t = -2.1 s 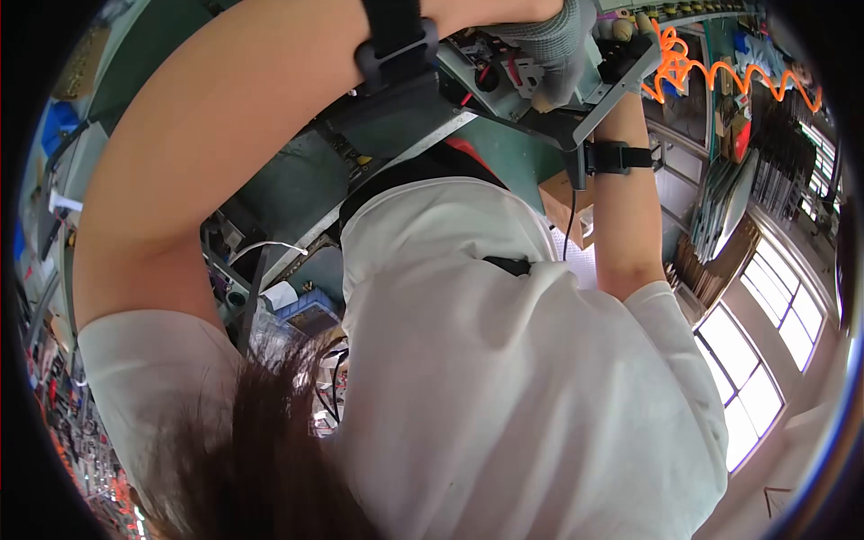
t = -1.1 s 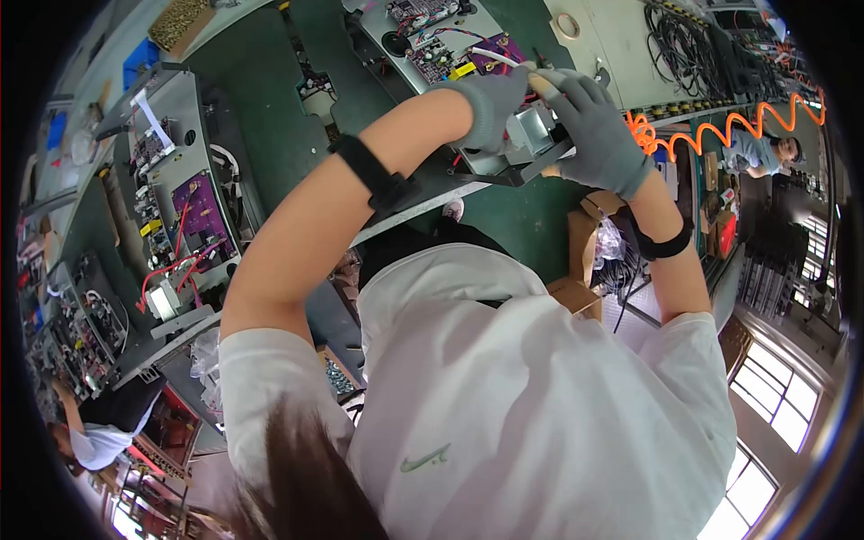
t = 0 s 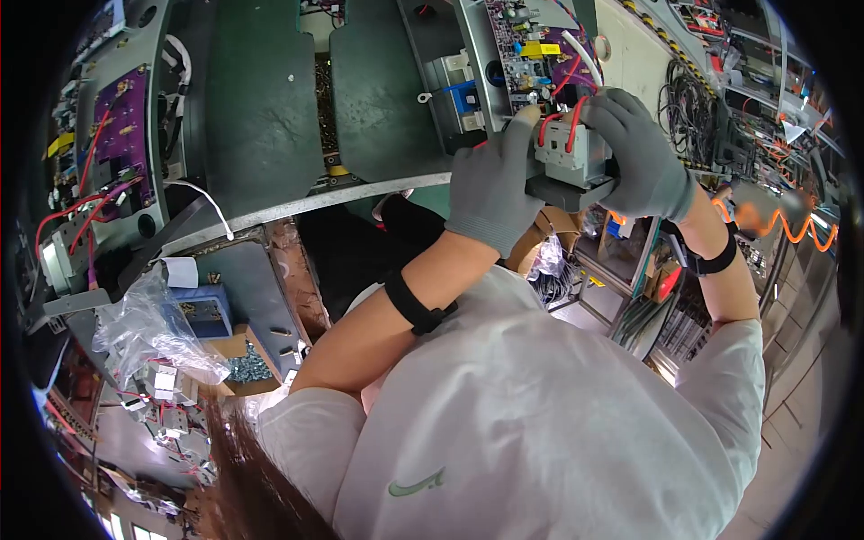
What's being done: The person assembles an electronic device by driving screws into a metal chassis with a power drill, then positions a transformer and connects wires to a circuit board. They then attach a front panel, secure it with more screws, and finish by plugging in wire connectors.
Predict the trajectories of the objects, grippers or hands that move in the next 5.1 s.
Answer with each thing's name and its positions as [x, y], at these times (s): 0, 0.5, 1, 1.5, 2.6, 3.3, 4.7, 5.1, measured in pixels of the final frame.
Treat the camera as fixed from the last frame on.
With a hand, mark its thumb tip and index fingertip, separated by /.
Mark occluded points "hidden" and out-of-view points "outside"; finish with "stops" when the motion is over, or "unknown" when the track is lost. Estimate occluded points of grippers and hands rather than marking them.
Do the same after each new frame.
gray metal chassis with circuit boards: [540, 74] [538, 77] [542, 82] [544, 81] [538, 56] stops
red and gray pneumatic screwdriver: hidden hidden hidden hidden [601, 127] [601, 127] [562, 311] [548, 345]
left hand: [543, 190]/[533, 119] [540, 194]/[538, 120] [534, 189]/[528, 128] [551, 196]/[532, 128] [391, 197]/[393, 172] [381, 264]/[378, 229] [496, 202]/[498, 214] [531, 252]/[530, 251]
right hand: [592, 176]/[582, 118] [591, 178]/[587, 114] [580, 177]/[581, 113] [594, 164]/[587, 120] [580, 232]/[594, 226] [559, 192]/[552, 190] [563, 353]/[560, 313] [548, 384]/[549, 351]

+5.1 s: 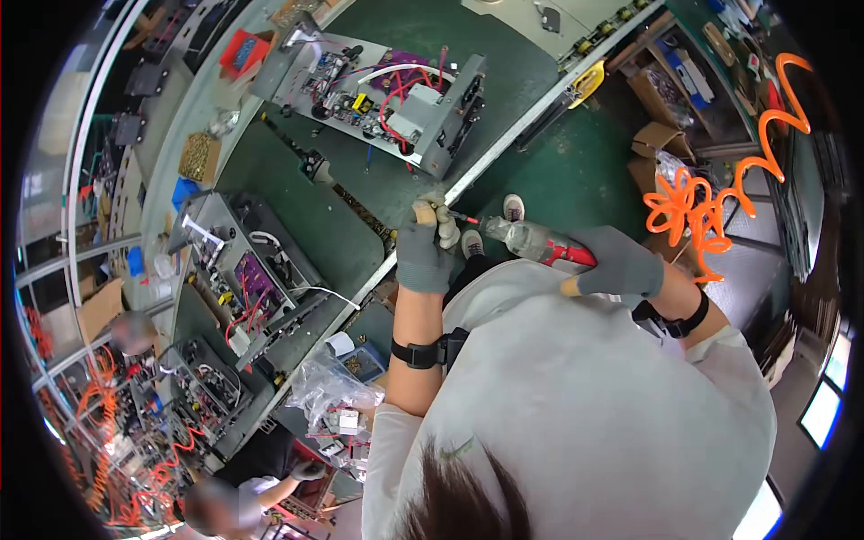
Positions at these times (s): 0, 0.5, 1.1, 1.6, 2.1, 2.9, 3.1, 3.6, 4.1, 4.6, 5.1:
red and gray pneumatic screwdriver: [559, 251] [550, 255] [533, 225] [531, 212] [533, 206] [560, 216] [566, 220] [552, 222] [551, 215] [552, 208] [547, 218]
gray switch block with red wires: [417, 111] [417, 111] [417, 111] [416, 111] [418, 118] [429, 124] [428, 125] [420, 122] [424, 120] [432, 117] [421, 128]
left hand: [417, 201]/[439, 198] [440, 198]/[455, 201] [396, 144]/[379, 115] [415, 143]/[398, 102] [407, 152]/[393, 117] [416, 165]/[399, 126] [413, 168]/[398, 125] [403, 155]/[396, 130] [405, 155]/[396, 129] [410, 152]/[403, 125] [406, 164]/[395, 122]
right hand: [569, 289]/[567, 257] [562, 294]/[568, 262] [537, 258]/[539, 236] [532, 240]/[539, 218] [540, 232]/[543, 203] [541, 238]/[550, 210] [545, 241]/[556, 213] [522, 249]/[538, 226] [519, 242]/[540, 227] [529, 237]/[542, 218] [528, 251]/[534, 221]

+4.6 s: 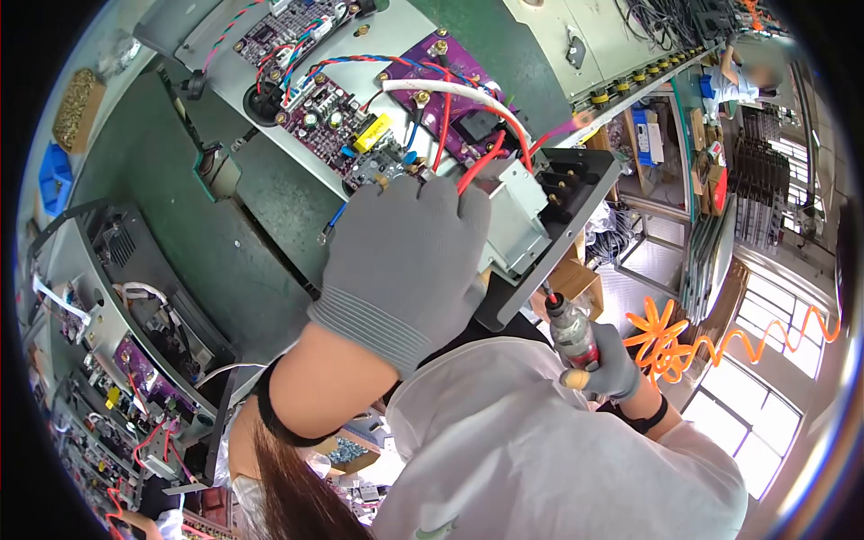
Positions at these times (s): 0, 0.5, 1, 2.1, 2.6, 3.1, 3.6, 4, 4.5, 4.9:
red and gray pneumatic screwdriver: [576, 340] [570, 351] [567, 357] [658, 322] [631, 381] [568, 388] [548, 349] stops
gray switch block with red wires: [510, 217] [487, 231] [483, 225] [488, 242] [488, 242] [488, 242] [488, 242] [480, 234] [480, 230] [462, 235]
left hand: [454, 265]/[455, 211] [444, 285]/[451, 207] [438, 269]/[443, 204] [607, 408]/[601, 375] [599, 418]/[603, 388] [542, 380]/[550, 371] [434, 258]/[391, 210] [427, 269]/[409, 209] [434, 268]/[417, 202] [427, 272]/[408, 217]
right hand: [560, 384]/[561, 347] [558, 400]/[557, 353] [556, 405]/[551, 356] [669, 379]/[671, 351] [679, 360]/[636, 389] [574, 425]/[562, 393] [545, 382]/[545, 353] [546, 383]/[540, 344] [540, 379]/[550, 337] [540, 390]/[542, 340]

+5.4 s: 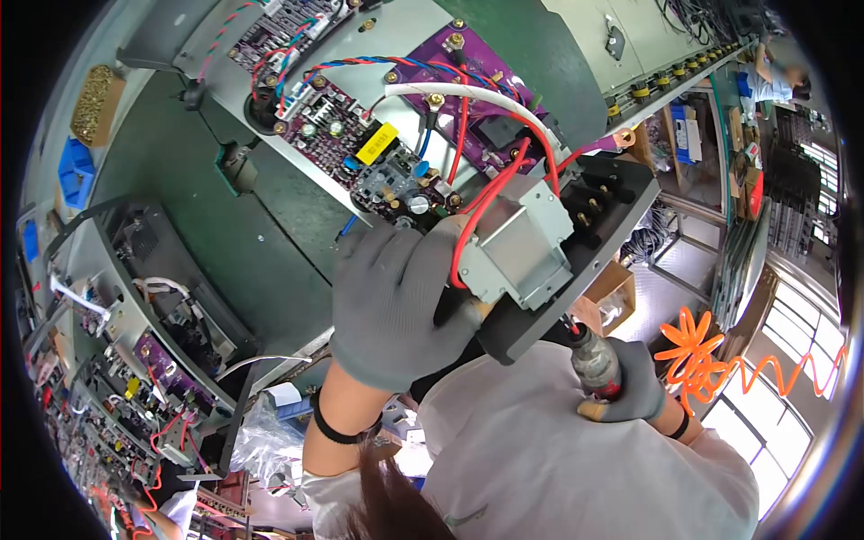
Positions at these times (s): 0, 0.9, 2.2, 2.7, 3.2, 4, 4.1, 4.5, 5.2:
red and gray pneumatic screwdriver: [598, 369] [591, 368] [576, 383] [562, 384] [561, 388] [557, 392] [558, 393] [593, 385] [649, 239]
small brass screw: hidden hidden hidden [510, 338] hidden hidden hidden hidden [708, 96]
left hand: [470, 295]/[453, 224] [468, 307]/[468, 221] [520, 327]/[515, 320] [521, 333]/[509, 315] [532, 348]/[523, 329] [535, 373]/[532, 345] [534, 374]/[532, 345] [468, 387]/[491, 341] [501, 257]/[571, 197]
right hand: [577, 414]/[584, 363] [568, 404]/[580, 364] [568, 414]/[577, 379] [559, 413]/[564, 376] [556, 415]/[566, 379] [556, 419]/[559, 386] [556, 420]/[563, 387] [581, 418]/[586, 387] [643, 271]/[620, 207]

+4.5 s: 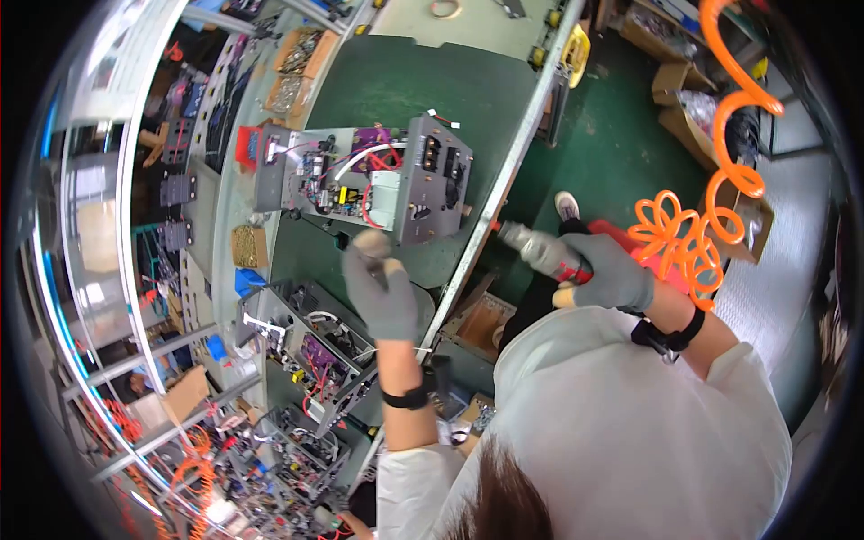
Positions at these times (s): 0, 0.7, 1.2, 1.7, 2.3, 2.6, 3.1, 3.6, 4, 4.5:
red and gray pneumatic screwdriver: [559, 261] [452, 135] [460, 120] [442, 102] [433, 102] [434, 101] [430, 99] [441, 103] stops
small brass screw: hidden [400, 52] [415, 34] [385, 46] [390, 40] hidden hidden hidden hidden hidden
left hand: [394, 266]/[372, 232] [389, 203]/[389, 162] [361, 230]/[354, 182] [371, 241]/[371, 198] [399, 249]/[388, 189] [370, 224]/[380, 175] [374, 194]/[386, 193] [379, 194]/[391, 193] [385, 204]/[394, 196] [396, 175]/[403, 169]
right hand: [561, 298]/[561, 268] [443, 155]/[439, 136] [444, 136]/[461, 129] [426, 125]/[452, 100] [408, 142]/[442, 108] [405, 139]/[440, 107] [397, 135]/[434, 113] [408, 143]/[441, 111] [402, 135]/[435, 110] [409, 136]/[432, 113]

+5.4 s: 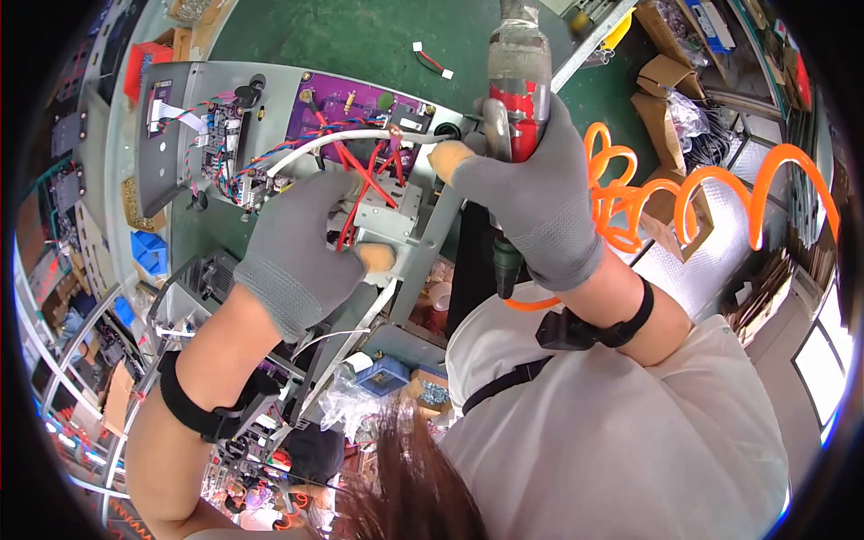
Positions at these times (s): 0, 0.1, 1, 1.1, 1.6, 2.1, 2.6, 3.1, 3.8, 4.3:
gray metal chassis with circuit boards: [300, 155] [300, 155] [300, 155] [300, 155] [300, 155] [300, 155] [316, 136] [322, 132] [350, 125] [346, 106]
red and gray pneumatic screwdriver: [518, 105] [518, 106] [501, 114] [513, 102] [512, 97] [530, 93] [550, 68] [556, 83] [595, 239] [564, 242]
gray switch block with red wires: [385, 229] [385, 229] [385, 229] [385, 229] [385, 229] [385, 229] [422, 190] [409, 198] hidden hidden
small brass screw: hidden hidden hidden hidden outside outside hidden hidden [545, 170] [543, 199]
left hand: [358, 248]/[355, 184] [357, 241]/[356, 180] [346, 180]/[362, 186] [347, 164]/[364, 172] [397, 119]/[412, 130] [390, 130]/[403, 145] [402, 154]/[399, 152] [418, 172]/[403, 148] [437, 261]/[450, 147] [404, 230]/[465, 164]
right hand: [443, 155]/[484, 113] [445, 156]/[482, 114] [466, 136]/[471, 114] [477, 125]/[483, 100] [465, 129]/[483, 107] [484, 124]/[491, 99] [495, 89]/[520, 79] [491, 96]/[518, 95] [597, 270]/[597, 240] [573, 275]/[566, 239]

